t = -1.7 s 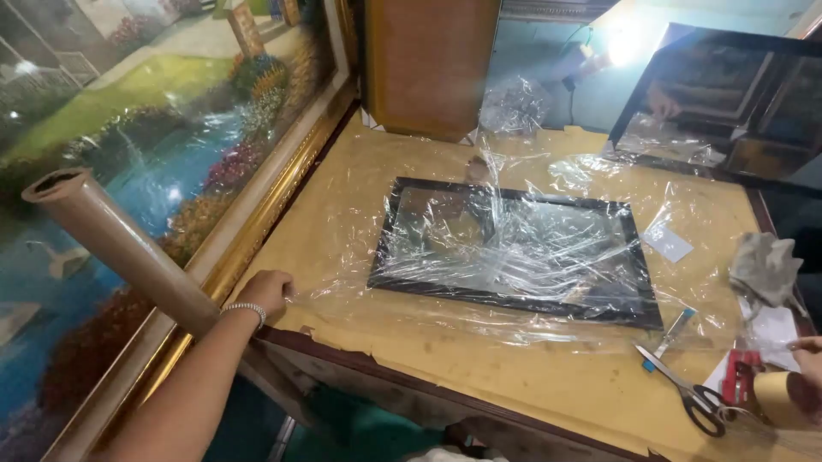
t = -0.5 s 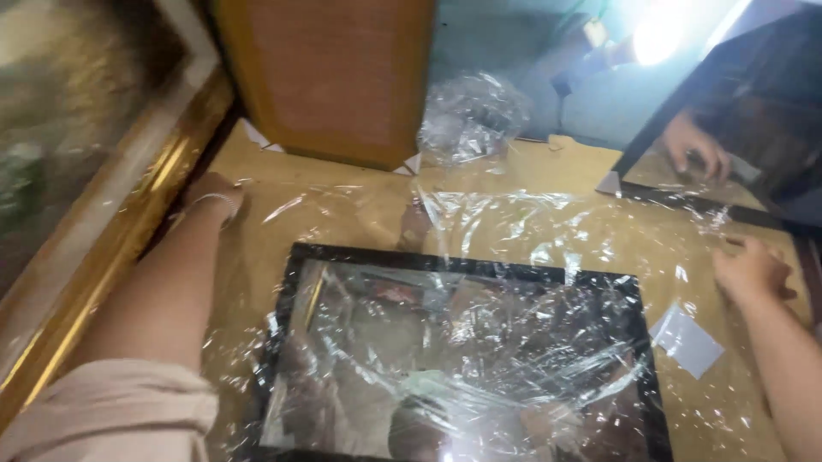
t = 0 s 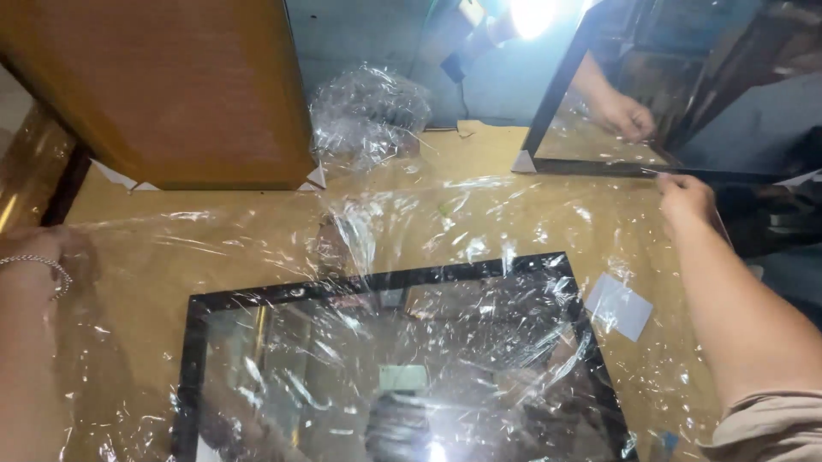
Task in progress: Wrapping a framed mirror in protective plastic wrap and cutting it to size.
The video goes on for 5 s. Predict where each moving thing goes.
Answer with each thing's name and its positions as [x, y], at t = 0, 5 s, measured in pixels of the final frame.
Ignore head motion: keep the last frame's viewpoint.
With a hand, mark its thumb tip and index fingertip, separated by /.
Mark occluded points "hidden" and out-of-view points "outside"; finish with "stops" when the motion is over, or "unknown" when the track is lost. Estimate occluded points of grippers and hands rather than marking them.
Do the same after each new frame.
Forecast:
clear plastic wrap sheet: [385, 327] [394, 306]
left hand: [61, 227]/[61, 234] [60, 250]/[58, 264]

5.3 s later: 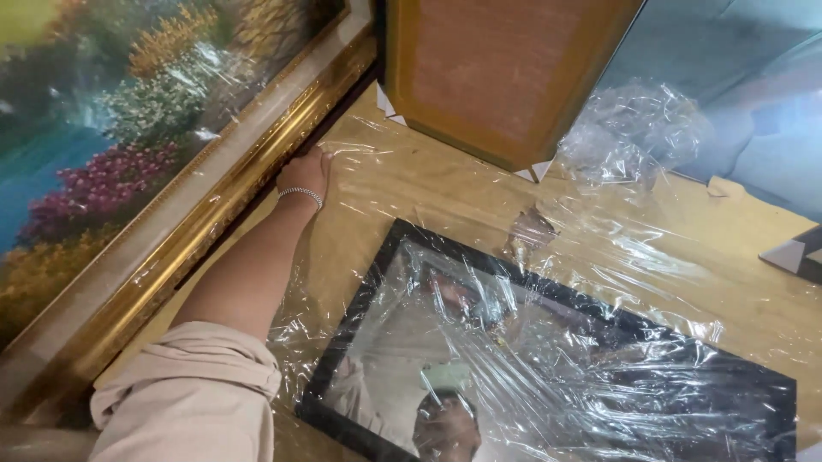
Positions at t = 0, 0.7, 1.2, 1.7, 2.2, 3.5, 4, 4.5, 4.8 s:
clear plastic wrap sheet: [539, 334] [532, 363] [527, 343] [527, 323] [518, 359] [503, 428] [489, 420] [502, 407] [494, 440]
left hand: [329, 154]/[321, 164] [335, 150]/[312, 172] [368, 123]/[351, 133] [346, 113]/[347, 111] [424, 273]/[417, 229] outside/[241, 451] [135, 346]/[147, 355] [158, 309]/[151, 328] [91, 270]/[59, 232]

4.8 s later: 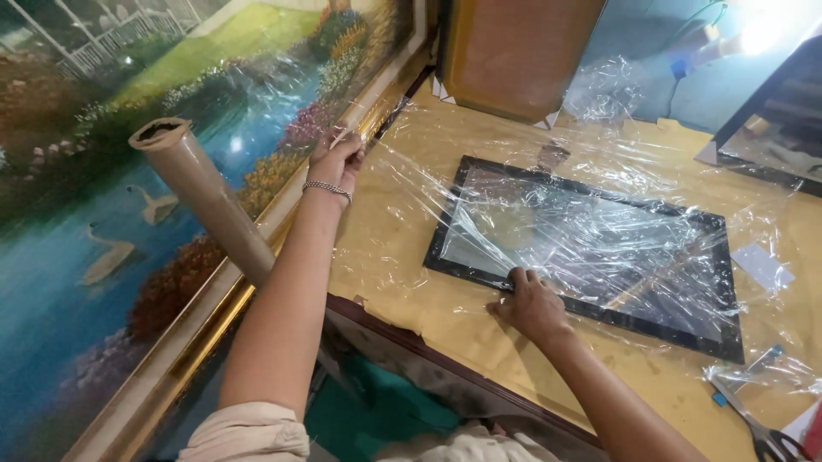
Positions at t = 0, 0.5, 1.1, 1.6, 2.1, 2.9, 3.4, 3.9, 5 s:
clear plastic wrap sheet: [565, 225] [556, 206] [559, 234] [562, 245] [557, 239] [554, 212] [550, 234] [549, 241] [549, 245]
left hand: [362, 143]/[345, 126] [328, 157]/[312, 144] [324, 238]/[318, 240] [369, 223]/[375, 245] [351, 215]/[354, 224] [326, 138]/[321, 150] [324, 221]/[311, 222] [328, 243]/[313, 255] [325, 276]/[320, 272]
right hand: [495, 307]/[512, 282] [647, 241]/[629, 225] [696, 347]/[676, 345] [675, 345]/[661, 336] [676, 363]/[665, 349] outside [732, 351]/[716, 325] [701, 378]/[697, 352] [678, 382]/[666, 375]

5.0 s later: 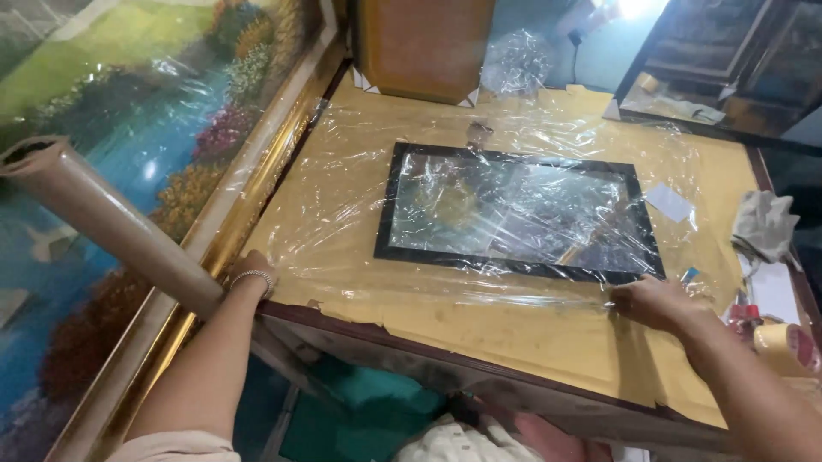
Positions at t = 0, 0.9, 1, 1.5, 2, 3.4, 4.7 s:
clear plastic wrap sheet: [488, 205] [484, 188] [484, 188] [480, 178] [480, 182] [487, 213] [511, 203]
left hand: [271, 275]/[265, 273] [319, 136]/[305, 149] [322, 139]/[308, 150] [313, 122]/[290, 108] [360, 112]/[364, 94] [408, 292]/[391, 259] [438, 278]/[426, 258]
right hand: [618, 306]/[608, 303] [503, 163]/[500, 149] [506, 158]/[506, 146] [511, 148]/[511, 138] [508, 130]/[510, 122] [548, 310]/[565, 287] [607, 300]/[595, 284]

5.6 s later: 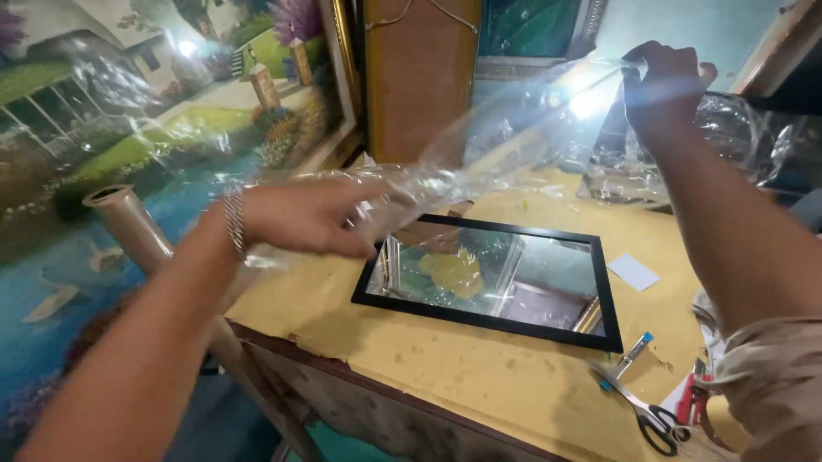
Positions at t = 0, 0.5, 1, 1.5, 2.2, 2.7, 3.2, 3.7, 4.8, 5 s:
clear plastic wrap sheet: [450, 167] [497, 300] [512, 313] [504, 322] [505, 323] [502, 310] [505, 301] [499, 294] [494, 278] [497, 280]
left hand: [376, 253]/[407, 211] [611, 440]/[590, 381] [404, 292]/[392, 289] [352, 405]/[347, 403] [373, 322]/[369, 331] [418, 245]/[405, 239] [467, 192]/[463, 191] [424, 176]/[424, 176] [416, 175]/[402, 172] [419, 169]/[404, 170]
right hand: [629, 69]/[626, 66] [648, 258]/[630, 284] [628, 340]/[638, 342] [630, 355]/[629, 362] [632, 344]/[652, 329] [621, 265]/[636, 271] [589, 219]/[607, 229] [604, 212]/[607, 216] [610, 203]/[610, 205] [611, 202]/[610, 204]

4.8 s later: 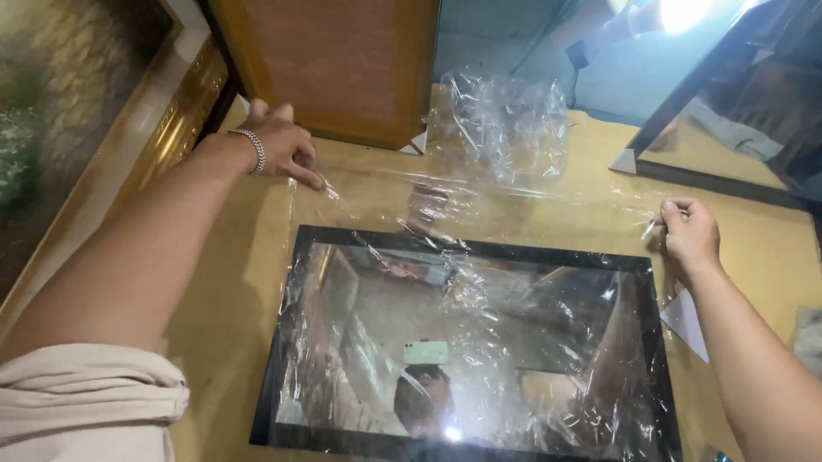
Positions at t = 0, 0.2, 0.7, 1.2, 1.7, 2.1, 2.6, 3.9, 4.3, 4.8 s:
clear plastic wrap sheet: [475, 334] [478, 334] [461, 336] [459, 335] [452, 356] [458, 390] [467, 386] [460, 392] [463, 405] [463, 442]
left hand: [326, 192]/[298, 181] [330, 168]/[304, 161] [326, 151]/[312, 157] [316, 171]/[316, 165] [306, 170]/[288, 130] outside/[304, 460] outside outside outside outside
right hand: [666, 206]/[664, 208] [667, 203]/[663, 205] [639, 202]/[649, 196] [629, 200]/[640, 188] [675, 219]/[679, 201] outside outside outside outside outside

